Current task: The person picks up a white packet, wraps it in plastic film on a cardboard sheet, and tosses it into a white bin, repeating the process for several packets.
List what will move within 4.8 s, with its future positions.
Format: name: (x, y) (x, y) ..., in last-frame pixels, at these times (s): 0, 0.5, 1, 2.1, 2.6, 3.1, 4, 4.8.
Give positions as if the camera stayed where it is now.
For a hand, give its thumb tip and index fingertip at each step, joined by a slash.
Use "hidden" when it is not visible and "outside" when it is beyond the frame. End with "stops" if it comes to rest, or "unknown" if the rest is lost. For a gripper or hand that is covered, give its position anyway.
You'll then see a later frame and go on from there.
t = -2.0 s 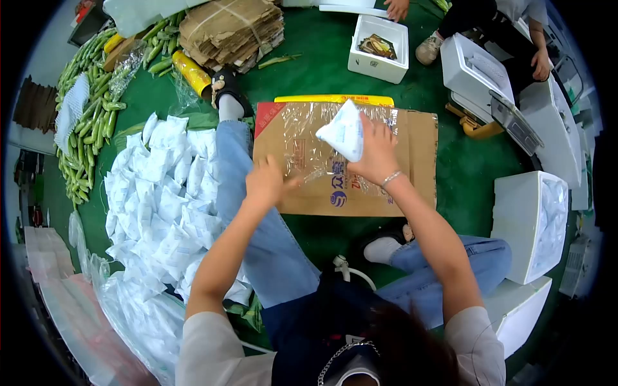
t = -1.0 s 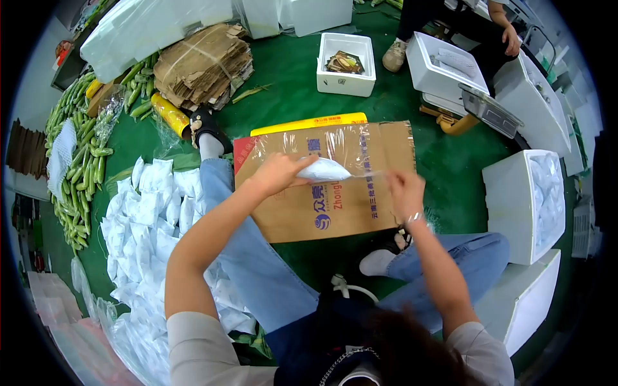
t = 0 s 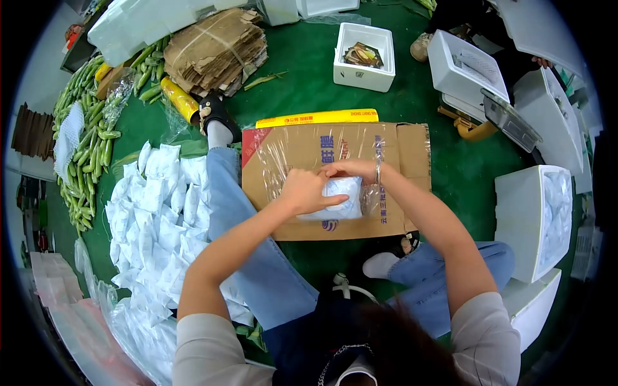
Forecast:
white packet: (333, 199) (332, 333) (370, 222) (572, 230) hidden hidden hidden hidden
white packet: hidden hidden hidden hidden hidden (174, 271) (284, 143) (329, 164)
clear plastic film: (323, 166) (327, 162) (326, 153) (326, 153) (326, 153) (326, 153) (340, 160) (325, 160)
left hand: (342, 200)/(328, 178) (354, 307)/(349, 319) (351, 212)/(349, 205) (422, 205)/(419, 198) (195, 228)/(195, 227) (199, 248)/(176, 240) (290, 172)/(264, 125) (290, 201)/(276, 198)
right hand: (326, 176)/(315, 178) (334, 220)/(328, 207) (388, 236)/(418, 211) (572, 247)/(573, 235) (537, 208)/(533, 208) (369, 245)/(368, 242) (384, 201)/(381, 190) (352, 188)/(341, 143)

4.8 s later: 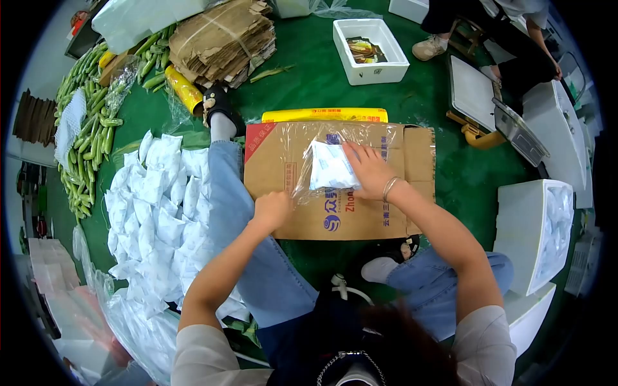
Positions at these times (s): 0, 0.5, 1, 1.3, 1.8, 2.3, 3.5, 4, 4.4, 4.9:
white packet: (334, 166) (335, 175) (357, 190) (327, 231) (345, 188) (329, 326) (478, 276) hidden hidden hidden
white packet: hidden hidden hidden hidden hidden hidden hidden hidden (205, 237) (359, 138)
clear plastic film: (330, 159) (333, 146) (326, 155) (329, 168) (329, 156) (336, 159) (339, 164) (339, 164) (339, 164) (341, 155)
left hand: (293, 200)/(278, 197) (335, 188)/(338, 163) (340, 207)/(337, 179) (342, 226)/(334, 213) (354, 188)/(338, 163) (352, 305)/(344, 307) (487, 284)/(502, 255) (184, 210)/(175, 207) (210, 251)/(186, 227) (352, 160)/(347, 114)
right hand: (357, 192)/(349, 145) (347, 198)/(339, 162) (371, 166)/(370, 162) (360, 238)/(351, 209) (336, 164)/(326, 170) (336, 205)/(331, 191) (502, 244)/(498, 240) (554, 205)/(551, 201) (427, 208)/(426, 203) (398, 199)/(394, 191)

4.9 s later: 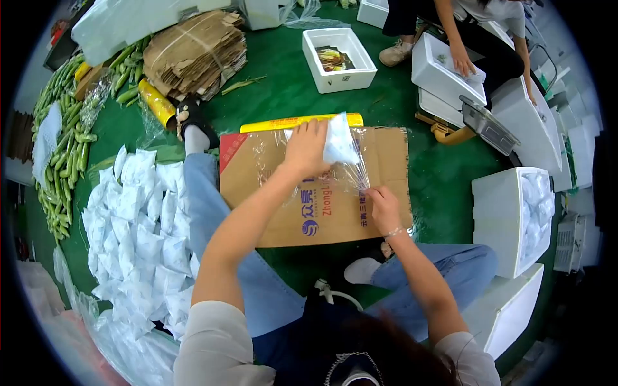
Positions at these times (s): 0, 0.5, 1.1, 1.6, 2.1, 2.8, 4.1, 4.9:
white packet: (331, 142) (311, 173) (306, 190) (321, 159) (320, 217) (309, 279) (391, 282) (491, 225)
clear plastic film: (314, 161) (309, 156) (308, 153) (311, 146) (312, 168) (318, 183) (314, 167) (314, 167)
left hand: (325, 164)/(319, 120) (292, 188)/(273, 161) (307, 169)/(298, 176) (308, 177)/(319, 152) (324, 210)/(312, 196) (337, 262)/(341, 273) (395, 252)/(388, 268) (449, 254)/(448, 243)
right hand: (373, 198)/(368, 191) (337, 171)/(331, 144) (331, 195)/(307, 160) (346, 182)/(344, 140) (341, 227)/(338, 201) (315, 192)/(304, 185) (432, 259)/(431, 261) (515, 235)/(509, 226)

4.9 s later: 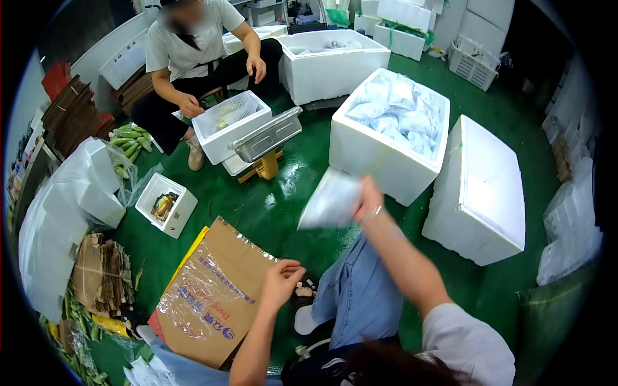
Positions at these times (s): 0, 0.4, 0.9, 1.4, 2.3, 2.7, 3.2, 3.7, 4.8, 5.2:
white packet: (330, 201) (399, 117) hidden hidden hidden hidden hidden hidden hidden hidden
white packet: hidden hidden outside outside (190, 293) (187, 296) (193, 287) (198, 311) (232, 333) (270, 372)
clear plastic film: (205, 294) (205, 294) (205, 294) (205, 294) (205, 294) (190, 289) (188, 277) (188, 291) (203, 301) (200, 298)
left hand: (301, 272)/(297, 263) (172, 371)/(172, 371) outside outside (195, 321)/(172, 316) (171, 322)/(176, 322) (194, 304)/(180, 283) (201, 308)/(192, 297) (219, 312)/(239, 321) (256, 352)/(280, 360)
right hand: (363, 174)/(351, 176) (400, 135)/(402, 142) (246, 241)/(247, 240) (242, 320)/(239, 314) (211, 291)/(183, 275) (210, 302)/(189, 281) (208, 303)/(202, 276) (191, 297)/(190, 290) (196, 308)/(200, 310) (208, 345)/(206, 343)

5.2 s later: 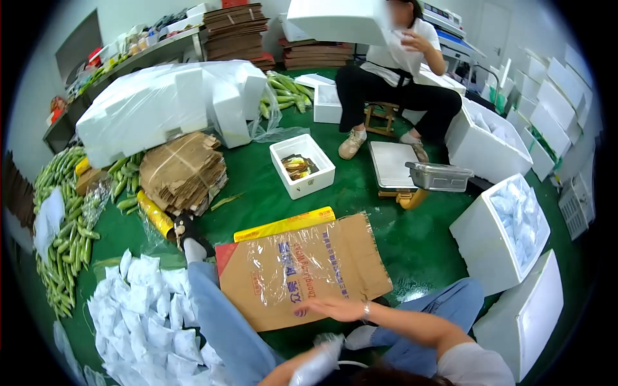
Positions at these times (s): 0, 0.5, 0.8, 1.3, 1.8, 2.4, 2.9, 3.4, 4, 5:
white packet: (318, 364) (323, 334) (345, 336) (354, 333) (388, 339) (502, 252) hidden hidden hidden hidden
white packet: hidden hidden hidden hidden hidden hidden hidden hidden (179, 350) (308, 249)
left hand: (325, 341)/(334, 359) (305, 325)/(302, 320) (318, 322)/(333, 323) (350, 344)/(344, 322) (395, 304)/(392, 292) (390, 317)/(392, 311) unknown
right hand: (306, 314)/(296, 309) (333, 318)/(347, 306) (316, 368)/(318, 353) (359, 322)/(358, 305) (408, 324)/(392, 320) (517, 252)/(509, 249) unknown

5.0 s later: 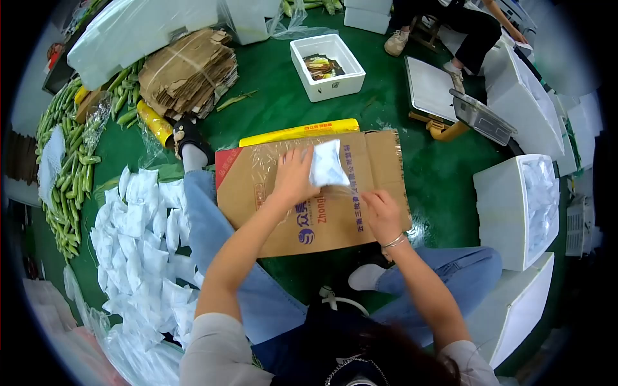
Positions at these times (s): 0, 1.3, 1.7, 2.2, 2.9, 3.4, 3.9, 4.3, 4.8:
white packet: (325, 164) (316, 238) (285, 162) (295, 190) (301, 211) (304, 244) (281, 182) (295, 176) (304, 178)
clear plastic film: (309, 174) (303, 178) (298, 178) (305, 163) (298, 171) (308, 179) (293, 176) (299, 163) (310, 167)
left hand: (316, 186)/(311, 147) (265, 176)/(248, 174) (251, 184)/(246, 197) (291, 188)/(292, 173) (291, 223)/(305, 196) (274, 183)/(266, 180) (251, 187)/(257, 189) (276, 191)/(294, 163) (280, 193)/(295, 163)
right hand: (367, 197)/(362, 190) (337, 245)/(321, 211) (307, 188)/(308, 150) (307, 196)/(296, 165) (312, 223)/(307, 178) (322, 265)/(318, 223) (295, 209)/(293, 171) (300, 193)/(299, 159) (331, 208)/(342, 194)

